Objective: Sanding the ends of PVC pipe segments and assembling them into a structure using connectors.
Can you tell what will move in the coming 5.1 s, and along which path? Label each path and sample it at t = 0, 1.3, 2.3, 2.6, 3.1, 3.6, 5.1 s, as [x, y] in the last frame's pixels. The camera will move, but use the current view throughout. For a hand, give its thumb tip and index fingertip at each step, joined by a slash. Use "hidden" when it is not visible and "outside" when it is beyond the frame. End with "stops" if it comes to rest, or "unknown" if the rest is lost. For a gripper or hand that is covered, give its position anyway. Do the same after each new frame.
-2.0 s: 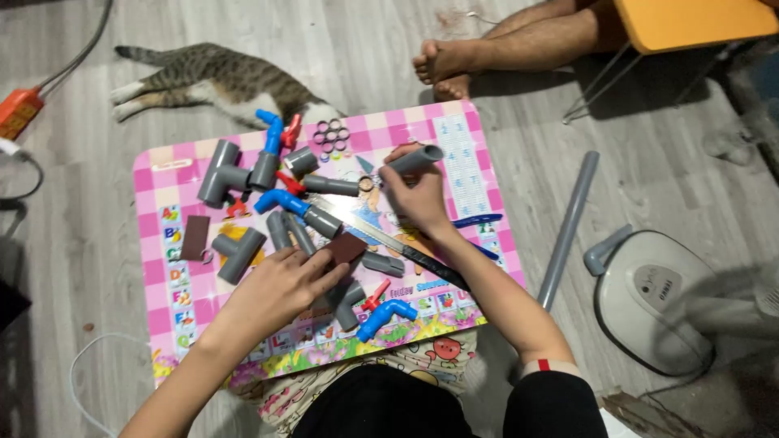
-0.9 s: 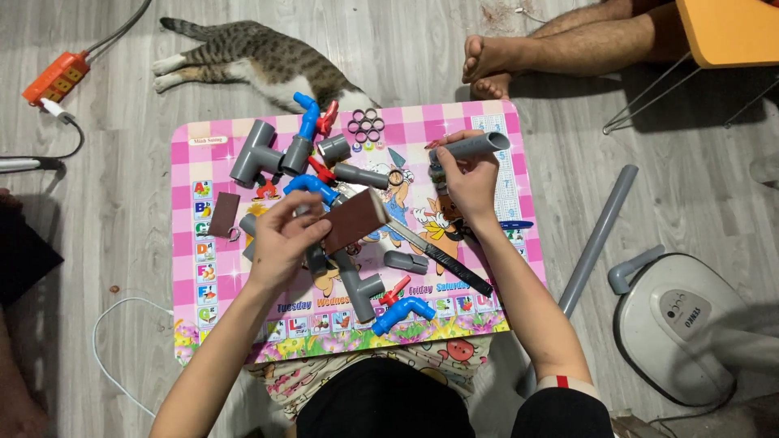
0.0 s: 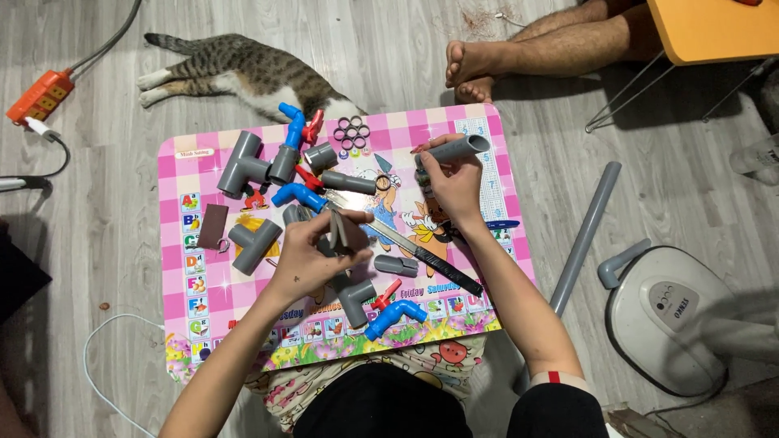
short gray PVC pipe segment: [453, 150] [478, 144] [449, 153] [442, 164] [430, 171] [430, 175] [425, 180]
brown sandpaper block: [336, 229] [406, 203] [410, 189] [408, 188] stops
left hand: [373, 257]/[365, 215] [404, 222]/[400, 195] [407, 211]/[415, 202] [408, 216]/[417, 204] [413, 213]/[418, 205] [412, 215]/[418, 202] [407, 211]/[413, 198]
right hand: [422, 154]/[430, 144] [447, 142]/[470, 129] [421, 156]/[432, 147] [421, 171]/[426, 156] [415, 180]/[418, 159] [418, 196]/[418, 171] [413, 200]/[417, 178]

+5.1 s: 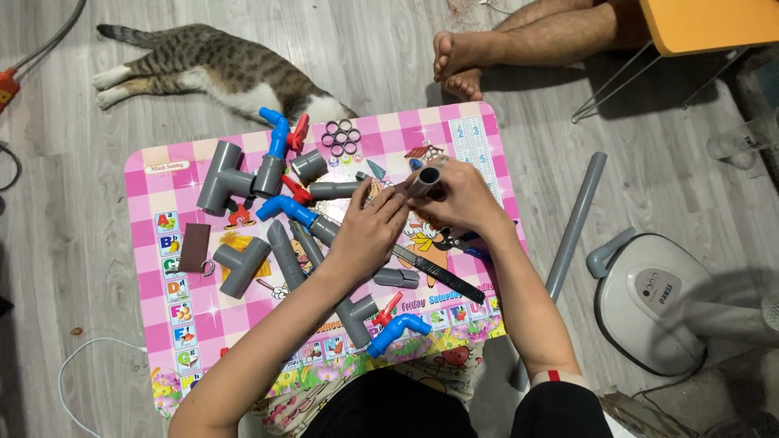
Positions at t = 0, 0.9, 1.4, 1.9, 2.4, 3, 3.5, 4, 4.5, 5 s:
right hand: [409, 204]/[412, 182] [409, 206]/[418, 189] [419, 198]/[427, 181] [415, 213]/[419, 193] [406, 204]/[414, 187] [414, 209]/[418, 189] [408, 204]/[418, 188] [411, 206]/[422, 188] [410, 207]/[425, 190] [408, 214]/[420, 195]

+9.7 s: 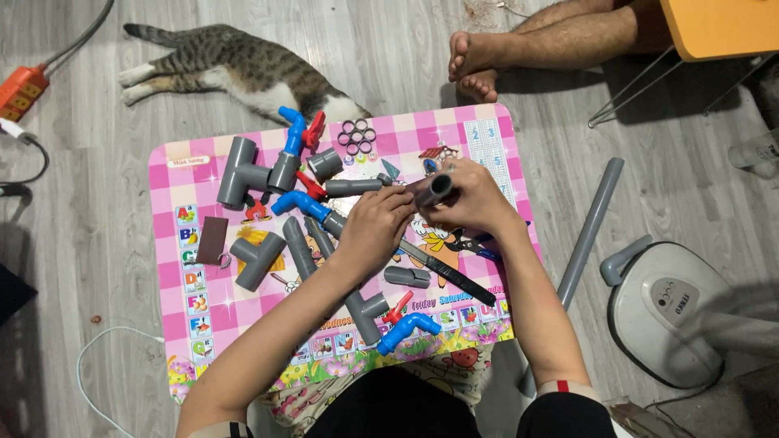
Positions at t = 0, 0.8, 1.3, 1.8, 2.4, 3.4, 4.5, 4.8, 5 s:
short gray PVC pipe segment: [433, 191] [439, 183] [445, 174] [441, 181] [434, 183] [431, 186] [441, 169] [445, 169] [438, 186]
right hand: [419, 213]/[425, 192] [421, 195]/[429, 178] [428, 190]/[435, 174] [431, 203]/[435, 185] [418, 208]/[419, 182] [420, 214]/[424, 193] [429, 184]/[436, 168] [428, 185]/[434, 170] [417, 211]/[432, 190]

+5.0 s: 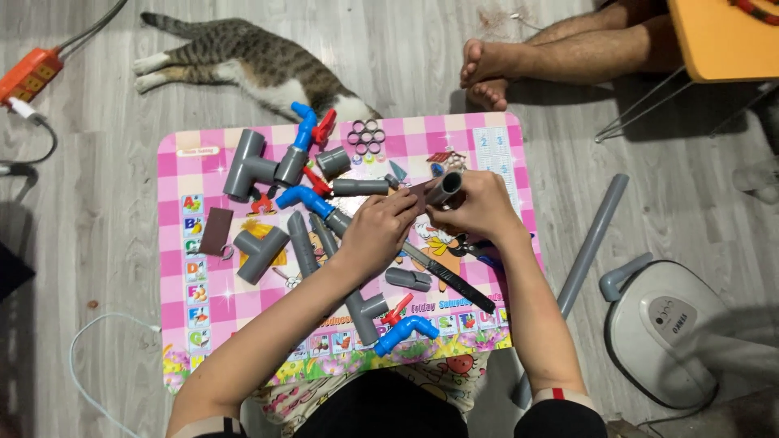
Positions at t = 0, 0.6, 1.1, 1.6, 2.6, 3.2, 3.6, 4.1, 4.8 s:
short gray PVC pipe segment: [443, 190] [471, 168] [451, 178] [450, 181] [454, 183] [457, 188] [457, 189] [451, 188] [475, 180]
brown sandpaper block: [419, 196] [426, 197] [416, 206] [416, 202] [421, 201] [437, 202] [435, 200] [433, 202] [429, 206]
left hand: [413, 219]/[419, 208] [425, 213]/[417, 210] [429, 218]/[417, 188] [425, 212]/[427, 193] [426, 209]/[414, 192] [433, 215]/[431, 215] [428, 204]/[425, 210] [427, 209]/[427, 211] [416, 210]/[414, 203]
right hand: [422, 214]/[437, 193] [439, 169]/[449, 149] [443, 166]/[433, 167] [433, 179]/[430, 179] [456, 180]/[440, 178] [459, 172]/[435, 182] [456, 174]/[437, 185] [454, 168]/[435, 182] [475, 160]/[454, 175]

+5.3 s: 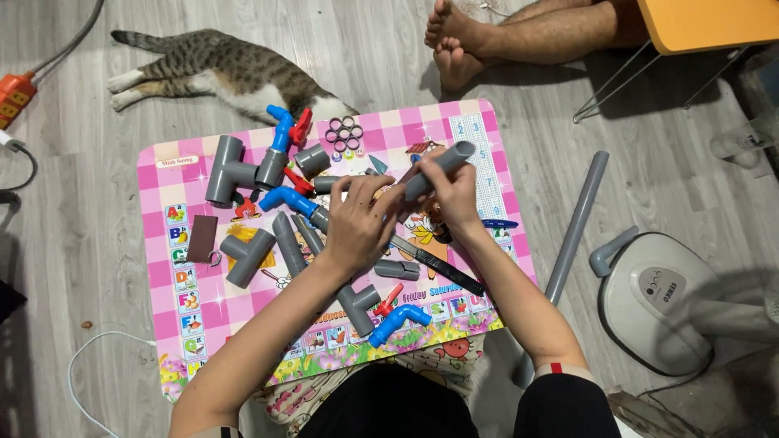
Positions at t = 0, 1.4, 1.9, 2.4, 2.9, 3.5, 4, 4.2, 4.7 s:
short gray PVC pipe segment: [437, 172] [420, 173] [421, 172] [435, 161] [424, 159] [419, 162] [407, 174] [411, 170] [438, 153]
left hand: [399, 202]/[404, 183] [400, 203]/[388, 185] [404, 204]/[392, 197] [395, 199]/[393, 204] [402, 228]/[399, 223] [420, 236]/[433, 228] [500, 339]/[529, 307] [498, 329]/[517, 305] [419, 263]/[414, 253]
right hand: [423, 160]/[420, 168] [410, 176]/[407, 165] [411, 177]/[406, 168] [433, 148]/[421, 148] [415, 155]/[412, 150] [408, 156]/[407, 152] [390, 173]/[396, 161] [395, 170]/[399, 161] [423, 150]/[425, 153]

